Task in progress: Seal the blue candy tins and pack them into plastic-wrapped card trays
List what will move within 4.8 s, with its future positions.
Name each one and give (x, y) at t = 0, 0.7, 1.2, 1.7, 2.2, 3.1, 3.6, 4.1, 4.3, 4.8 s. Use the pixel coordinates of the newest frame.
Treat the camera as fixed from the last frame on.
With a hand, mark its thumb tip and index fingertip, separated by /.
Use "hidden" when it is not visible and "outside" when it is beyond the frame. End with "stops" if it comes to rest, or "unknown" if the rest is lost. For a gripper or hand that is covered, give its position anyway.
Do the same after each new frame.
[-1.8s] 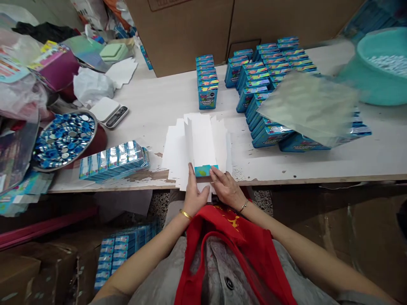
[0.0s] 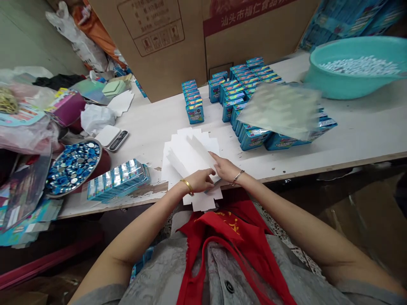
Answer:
blue and white card tray: (194, 159) (204, 174) (205, 175) (207, 172) (197, 166) (204, 170) (201, 171) (199, 174) (203, 172) (208, 163)
left hand: (210, 186)/(216, 178) (197, 168)/(199, 162) (196, 163)/(198, 162) (196, 162)/(202, 158) (200, 168)/(199, 167) (199, 180)/(199, 179) (201, 181)/(202, 179) (177, 173)/(193, 171) (182, 185)/(194, 183) (208, 181)/(205, 184)
right hand: (216, 165)/(207, 152) (215, 172)/(212, 162) (223, 165)/(218, 165) (222, 158)/(218, 160) (212, 168)/(211, 156) (216, 180)/(221, 181) (216, 180)/(222, 180) (202, 200)/(202, 189) (207, 195)/(212, 189) (224, 184)/(216, 183)

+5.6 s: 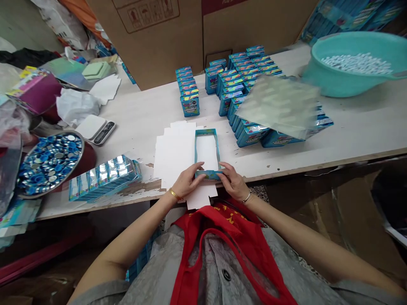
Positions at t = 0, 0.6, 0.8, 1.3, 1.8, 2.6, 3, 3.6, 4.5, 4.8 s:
blue and white card tray: (207, 155) (202, 153) (202, 153) (201, 151) (206, 148) (206, 142) (206, 147) (203, 141) stops
bunch of three blue candy tins: (189, 101) (189, 101) (189, 101) (189, 101) (189, 101) (190, 90) (207, 126) (205, 115) stops
bunch of three blue candy tins: (186, 81) (186, 81) (186, 81) (186, 81) (186, 81) (186, 81) (186, 81) (186, 76) (176, 96) (174, 95)
left hand: (204, 176)/(205, 163) (206, 174)/(196, 161) (204, 176)/(195, 160) (202, 177)/(206, 173) (197, 111)/(195, 106) (188, 102)/(189, 70) (202, 140)/(210, 109) (193, 88)/(186, 58) (177, 103)/(178, 80) (176, 84)/(174, 76)
right hand: (220, 175)/(215, 164) (215, 180)/(207, 171) (212, 179)/(208, 176) (213, 171)/(214, 154) (216, 158)/(211, 143) (215, 154)/(213, 140) (215, 153)/(213, 140) (211, 151)/(209, 139) stops

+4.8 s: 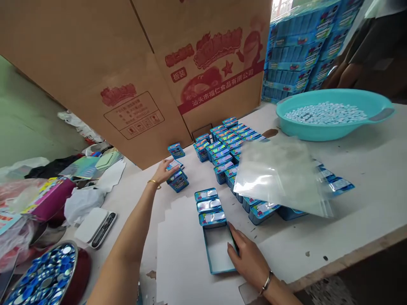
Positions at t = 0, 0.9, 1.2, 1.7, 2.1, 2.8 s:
blue and white card tray: (216, 240) (214, 237) (215, 236) (224, 247) (224, 242) (229, 250)
bunch of three blue candy tins: (177, 176) (176, 177) (181, 176) (193, 254) (228, 253) (229, 256)
left hand: (177, 168)/(174, 160) (170, 167)/(172, 165) (183, 186)/(178, 160) (196, 292)/(166, 219) (224, 276)/(232, 229) outside/(317, 277)
right hand: (231, 244)/(226, 223) (227, 240)/(224, 222) (226, 239)/(225, 221) (238, 247)/(229, 229) (239, 248)/(228, 228) (268, 174)/(262, 167)

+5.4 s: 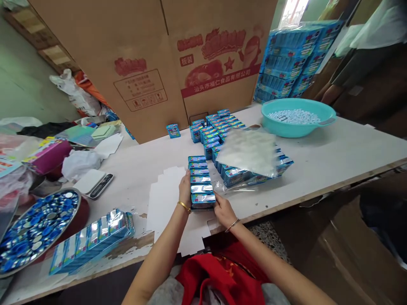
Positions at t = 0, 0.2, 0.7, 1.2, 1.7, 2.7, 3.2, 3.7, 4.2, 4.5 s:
blue and white card tray: (202, 193) (201, 197) (179, 237) (170, 270) (174, 268) (174, 267) (177, 261) (175, 259) (181, 253) (185, 244)
bunch of three blue candy tins: (198, 166) (200, 167) (152, 212) (143, 249) (149, 246) (177, 232) (180, 225) (175, 227) (183, 221) (188, 214)
bunch of three blue candy tins: (202, 191) (199, 192) (158, 272) outside outside (163, 295) (165, 284) (164, 286) (171, 274) (176, 263)
clear plastic sleeve: (219, 180) (219, 181) (174, 192) (178, 203) (185, 177) (195, 200) (186, 195) (192, 195) (194, 193) (195, 188)
left hand: (190, 168)/(197, 171) (195, 172)/(198, 174) (138, 240)/(152, 233) (129, 286)/(136, 277) (136, 279)/(144, 267) (162, 257)/(165, 228) (167, 249)/(171, 221) (164, 246)/(166, 226) (176, 238)/(176, 219) (180, 231)/(180, 213)
right hand: (213, 200)/(206, 188) (212, 199)/(206, 189) (192, 195)/(177, 183) (192, 211)/(188, 211) (183, 208)/(184, 212) (189, 214)/(181, 212) (189, 210)/(181, 207) (194, 211)/(185, 209) (195, 205)/(189, 191) (197, 201)/(191, 187)

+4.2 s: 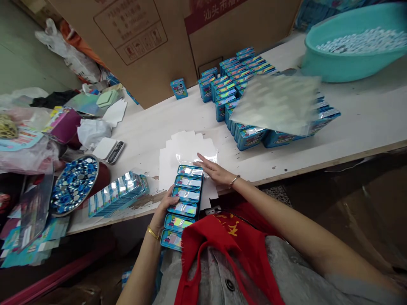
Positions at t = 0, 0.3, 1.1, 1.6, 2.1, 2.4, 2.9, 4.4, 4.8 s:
blue and white card tray: (188, 208) (191, 202) (186, 196) (186, 196) (186, 196) (186, 196) (194, 197) (186, 205) (186, 202)
bunch of three blue candy tins: (188, 182) (193, 176) (188, 173) (188, 173) (188, 173) (188, 173) (195, 175) (184, 180) (186, 179)
bunch of three blue candy tins: (178, 224) (183, 216) (181, 208) (181, 208) (181, 208) (181, 208) (189, 211) (184, 219) (185, 217)
clear plastic sleeve: (199, 156) (200, 151) (189, 150) (185, 150) (182, 151) (184, 151) (184, 152) (178, 157) (179, 154)
left hand: (180, 197)/(181, 181) (184, 191)/(184, 175) (178, 160)/(179, 154) (179, 157)/(176, 150) (174, 156)/(174, 161) (177, 161)/(175, 165) (177, 162)/(174, 166) (169, 178)/(164, 169) (172, 165)/(174, 167)
right hand: (200, 168)/(194, 154) (202, 164)/(196, 151) (202, 161)/(201, 162) (202, 160)/(201, 165) (201, 160)/(202, 166) (202, 163)/(203, 165) (204, 168)/(207, 159) (196, 173)/(194, 166) (198, 165)/(198, 168)

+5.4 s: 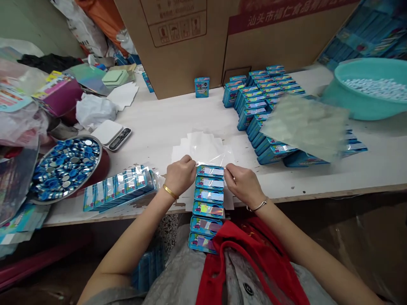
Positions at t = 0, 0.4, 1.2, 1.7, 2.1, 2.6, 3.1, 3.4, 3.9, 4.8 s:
blue and white card tray: (208, 209) (208, 209) (201, 224) (213, 199) (212, 197) (210, 198) (211, 198) (214, 200) (213, 193) (218, 196)
bunch of three blue candy tins: (209, 183) (209, 183) (190, 195) (193, 192) (192, 191) (189, 193) (189, 192) (193, 194) (194, 188) (197, 192)
bunch of three blue candy tins: (206, 226) (206, 226) (205, 240) (231, 187) (228, 186) (227, 187) (227, 187) (231, 187) (231, 181) (234, 185)
clear plastic sleeve: (211, 156) (209, 159) (198, 216) (215, 188) (212, 187) (210, 188) (210, 187) (214, 188) (214, 183) (217, 187)
left hand: (196, 165)/(195, 170) (191, 176)/(191, 178) (200, 278)/(194, 276) (239, 224)/(237, 209) (175, 194)/(173, 187) (176, 200)/(175, 188) (179, 203)/(176, 188) (183, 207)/(180, 189) (190, 213)/(184, 197) (188, 218)/(185, 199)
right hand: (225, 170)/(226, 178) (224, 182)/(227, 185) (230, 255)/(242, 258) (263, 175)/(258, 181) (247, 184)/(247, 192) (244, 187)/(248, 195) (245, 188)/(248, 195) (251, 187)/(251, 192) (268, 170)/(240, 173) (269, 180)/(241, 181)

